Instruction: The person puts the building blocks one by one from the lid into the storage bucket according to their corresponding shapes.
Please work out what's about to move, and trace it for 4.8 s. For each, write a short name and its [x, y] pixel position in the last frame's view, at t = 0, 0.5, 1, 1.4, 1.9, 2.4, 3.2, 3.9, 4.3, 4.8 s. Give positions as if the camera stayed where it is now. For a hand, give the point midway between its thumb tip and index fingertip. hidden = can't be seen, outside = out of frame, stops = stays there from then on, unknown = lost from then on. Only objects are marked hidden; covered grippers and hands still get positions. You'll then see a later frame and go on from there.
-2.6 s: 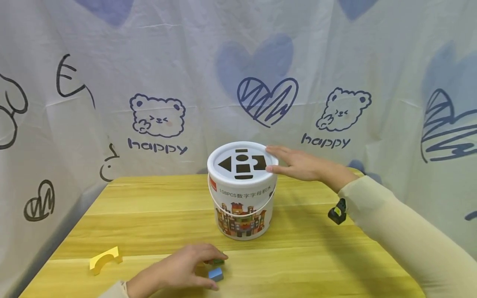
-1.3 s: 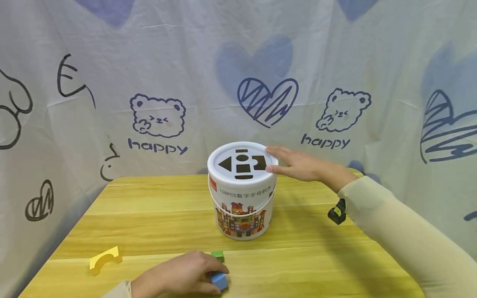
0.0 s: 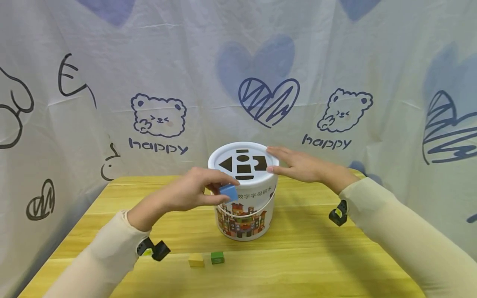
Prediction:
blue square block: [229, 194] [233, 157] [238, 141] [241, 139] [243, 145] [243, 148] hidden hidden hidden hidden
left hand: [232, 192] [237, 154] [242, 139] [244, 137] [245, 144] [245, 147] [244, 142] [236, 152] [227, 168] [215, 189]

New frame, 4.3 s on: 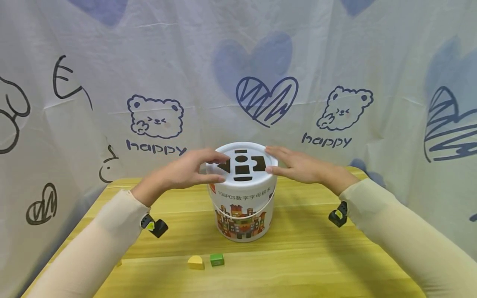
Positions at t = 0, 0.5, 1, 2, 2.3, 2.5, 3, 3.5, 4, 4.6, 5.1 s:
green square block: [217, 260] [217, 260] [217, 260] [217, 260] [217, 263] [219, 266] [220, 260] [217, 238] [217, 206] [224, 171] [232, 145]
left hand: [225, 170] [213, 191] [212, 222] [224, 254] [223, 259] [222, 261] [224, 255] [225, 235] [223, 205] [227, 170] [235, 146]

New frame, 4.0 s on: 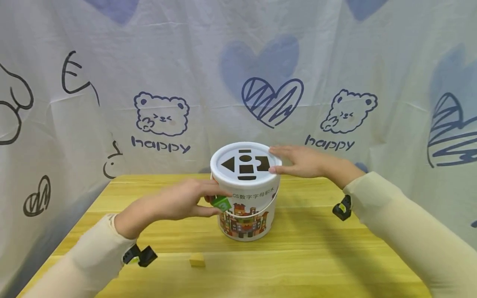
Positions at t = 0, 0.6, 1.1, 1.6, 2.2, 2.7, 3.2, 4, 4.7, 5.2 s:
green square block: [222, 204] [229, 169] [238, 144] [243, 137] [246, 142] hidden hidden hidden hidden hidden
left hand: [227, 203] [232, 168] [240, 145] [244, 139] [246, 144] [246, 148] [248, 144] [233, 156] [205, 178] [195, 208]

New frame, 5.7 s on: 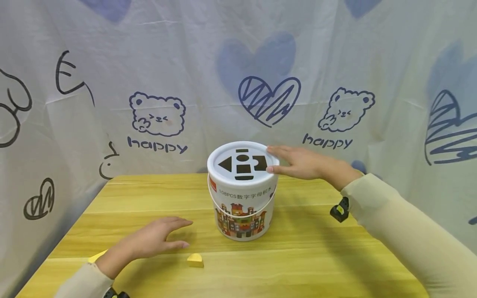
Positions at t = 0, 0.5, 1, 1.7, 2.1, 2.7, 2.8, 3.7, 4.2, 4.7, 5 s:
yellow semicircle block: [195, 260] [195, 260] [197, 262] [198, 267] [198, 263] [203, 236] [204, 231] [226, 182] [240, 167] [245, 175] [246, 176]
left hand: [192, 229] [198, 244] [202, 253] [200, 263] [201, 258] [207, 234] [209, 229] [230, 183] [242, 168] [247, 174] [247, 175]

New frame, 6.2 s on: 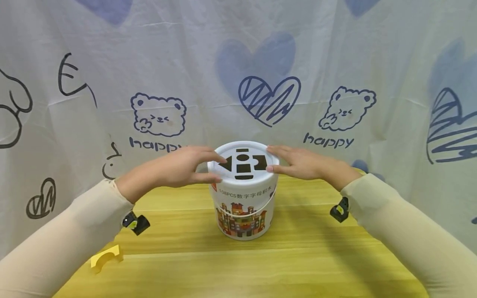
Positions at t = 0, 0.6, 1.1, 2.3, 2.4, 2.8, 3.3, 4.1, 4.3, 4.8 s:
yellow arch block: [107, 257] [107, 257] [107, 257] [107, 257] [115, 258] [111, 263] [102, 264] [130, 236] [137, 227] [160, 205]
left hand: [223, 171] [187, 188] [158, 207] [130, 245] [130, 247] [124, 252] [115, 250] [142, 224] [148, 215] [167, 192]

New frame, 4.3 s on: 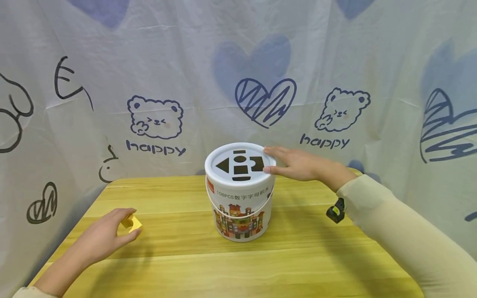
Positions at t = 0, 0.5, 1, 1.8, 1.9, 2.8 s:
yellow arch block: [130, 224] [153, 201] [184, 175] [231, 154] [236, 153] [258, 155]
left hand: [144, 217] [164, 194] [191, 171] [235, 152] [239, 152] [257, 153]

